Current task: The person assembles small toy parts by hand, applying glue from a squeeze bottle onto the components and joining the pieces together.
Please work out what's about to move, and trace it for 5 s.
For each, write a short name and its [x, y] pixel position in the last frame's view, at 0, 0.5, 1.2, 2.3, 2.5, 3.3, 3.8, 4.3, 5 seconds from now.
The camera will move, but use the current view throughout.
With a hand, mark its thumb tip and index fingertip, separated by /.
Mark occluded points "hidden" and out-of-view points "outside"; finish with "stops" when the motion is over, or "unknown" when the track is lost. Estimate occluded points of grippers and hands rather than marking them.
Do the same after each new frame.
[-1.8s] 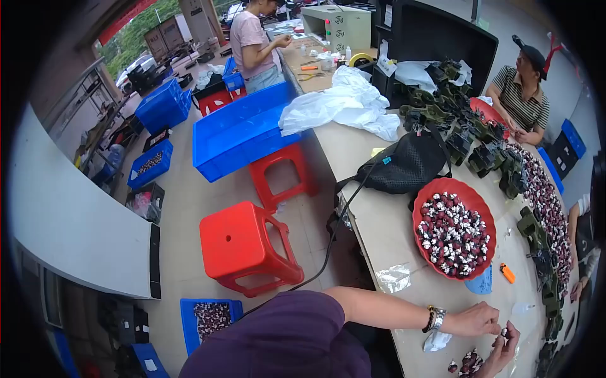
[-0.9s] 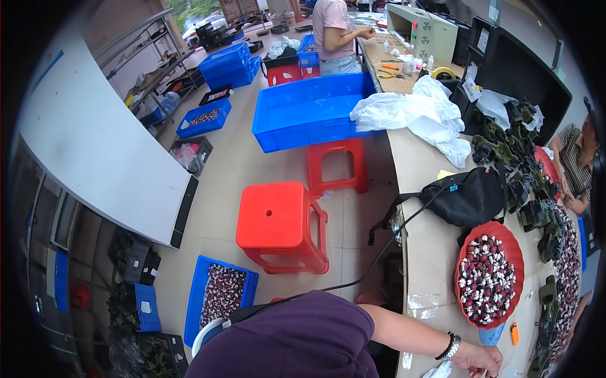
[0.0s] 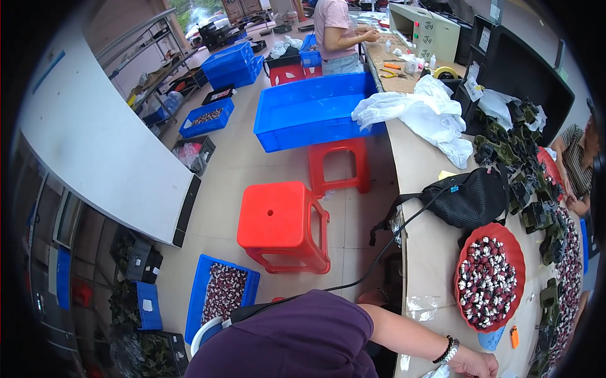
left hand: outside outside [488, 377]/outside [485, 367]/[484, 369] [484, 374]/outside [481, 373]/[477, 374] stops
right hand: outside outside [483, 377]/[492, 377] outside/[492, 367] outside/[487, 376] outside/[483, 372] stops

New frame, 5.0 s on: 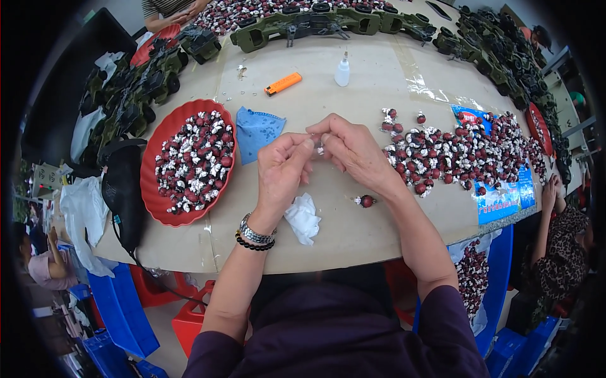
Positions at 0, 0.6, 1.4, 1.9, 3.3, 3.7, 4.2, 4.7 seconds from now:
small maroon and white toy figurine: [319, 146] [320, 148] [320, 146] [319, 146] [318, 147] [312, 141] [307, 142] [313, 137]
left hand: [310, 142]/[314, 140] [313, 147]/[315, 142] [312, 146]/[316, 139] [310, 144]/[318, 138] [312, 146]/[318, 146] [306, 139]/[316, 136] [297, 137]/[318, 133] [309, 140]/[311, 131]
right hand: [327, 135]/[315, 134] [327, 136]/[318, 134] [325, 134]/[316, 135] [325, 135]/[316, 134] [321, 140]/[316, 137] [322, 143]/[311, 129] [315, 151]/[303, 130] [321, 142]/[312, 126]

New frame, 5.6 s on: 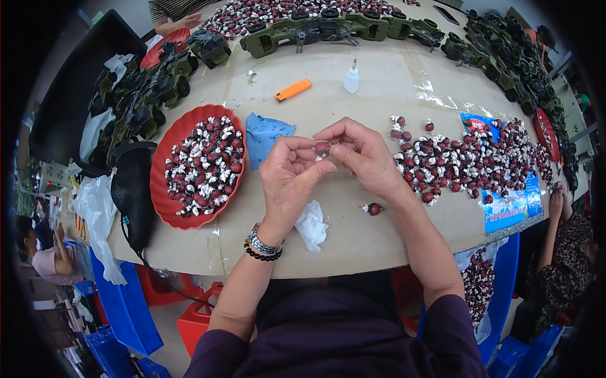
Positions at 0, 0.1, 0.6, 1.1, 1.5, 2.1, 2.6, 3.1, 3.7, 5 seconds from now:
small maroon and white toy figurine: [322, 149] [321, 150] [319, 153] [296, 154] [305, 181] [306, 182] [308, 184] [307, 183] [310, 184] hidden
small maroon and white toy figurine: hidden hidden hidden [340, 141] [332, 148] [326, 150] [325, 149] [325, 150] [327, 157] [331, 161]
left hand: [331, 162]/[315, 144] [332, 163]/[313, 145] [334, 166]/[313, 143] [283, 140]/[298, 139] [309, 142]/[317, 158] [315, 149]/[321, 160] [318, 151]/[324, 160] [316, 147]/[324, 160] [316, 147]/[329, 160] [323, 155]/[328, 169]
right hand: [332, 148]/[319, 137] [331, 148]/[316, 138] [330, 148]/[312, 139] [334, 154]/[323, 117] [333, 159]/[324, 120] [329, 158]/[329, 106] [334, 152]/[323, 113] [335, 151]/[321, 130] [334, 149]/[326, 142] [336, 149]/[333, 149]

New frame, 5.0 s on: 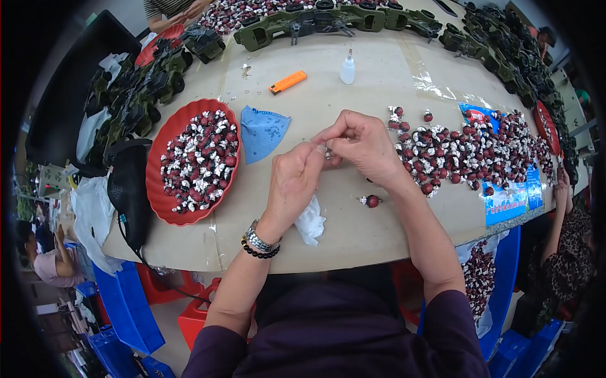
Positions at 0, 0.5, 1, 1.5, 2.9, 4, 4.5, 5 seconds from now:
small maroon and white toy figurine: [328, 152] [329, 152] [326, 136] [313, 144] [317, 148] [321, 147] stops
left hand: [319, 147]/[325, 161] [319, 147]/[326, 164] [316, 142]/[328, 152] [298, 138]/[315, 146] [300, 138]/[320, 149] [313, 141]/[328, 147] stops
right hand: [333, 140]/[330, 140] [333, 141]/[331, 141] [330, 141]/[322, 129] [327, 147]/[314, 127] [329, 155]/[317, 130] [336, 142]/[330, 132] [337, 142]/[330, 135] [335, 142]/[328, 137]

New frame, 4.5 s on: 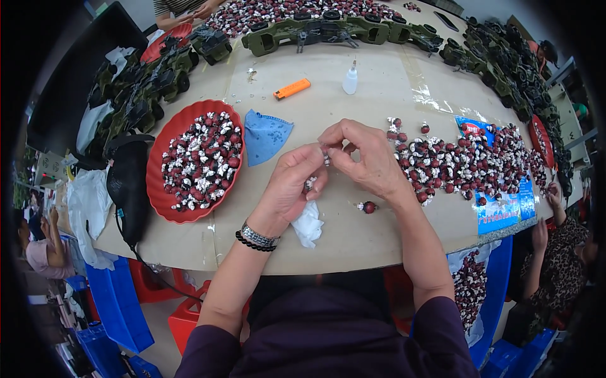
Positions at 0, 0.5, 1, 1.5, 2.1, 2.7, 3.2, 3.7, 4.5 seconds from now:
small maroon and white toy figurine: [309, 184] [309, 185] [312, 186] [304, 182] [295, 178] [301, 187] [309, 192] [310, 193] [307, 198]
small maroon and white toy figurine: [325, 155] [324, 157] [325, 158] [319, 148] [306, 141] [305, 178] [318, 180] stops
small maroon and white toy figurine: hidden hidden hidden hidden hidden [341, 151] [333, 155] [333, 154] [321, 162]
left hand: [318, 148]/[330, 158] [318, 147]/[331, 156] [318, 148]/[333, 158] [328, 156]/[318, 144] [303, 139]/[309, 139] [308, 141]/[319, 159] [325, 154]/[338, 165] [325, 154]/[339, 167] [313, 151]/[326, 179]
right hand: [337, 150]/[331, 142] [336, 149]/[330, 144] [335, 151]/[330, 146] [328, 144]/[326, 141] [363, 171]/[362, 156] [353, 156]/[344, 144] [344, 149]/[335, 142] [343, 148]/[333, 143] [331, 157]/[336, 152]

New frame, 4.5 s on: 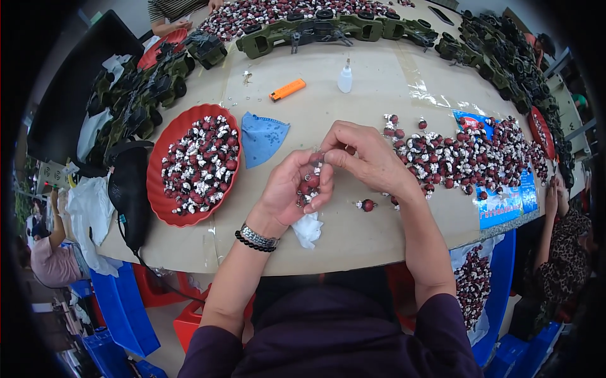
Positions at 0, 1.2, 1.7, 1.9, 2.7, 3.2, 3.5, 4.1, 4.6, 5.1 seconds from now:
small maroon and white toy figurine: [366, 205] [324, 144] [320, 146] [320, 148] [318, 144] [313, 152] [315, 151] [317, 148] hidden hidden
left hand: [308, 150]/[322, 177] [317, 150]/[323, 140] [310, 144]/[320, 139] [310, 146]/[318, 142] [316, 149]/[323, 140] [303, 144]/[327, 131] [306, 143]/[329, 128] [311, 142]/[319, 153] [325, 145]/[325, 149] [386, 178]/[372, 174]
right hand: [327, 156]/[331, 150] [326, 150]/[329, 140] [328, 147]/[330, 140] [327, 144]/[329, 136] [325, 143]/[328, 142] [328, 150]/[323, 144] [331, 149]/[325, 142] [321, 173]/[318, 171] [296, 297]/[290, 296] [287, 263]/[285, 259]

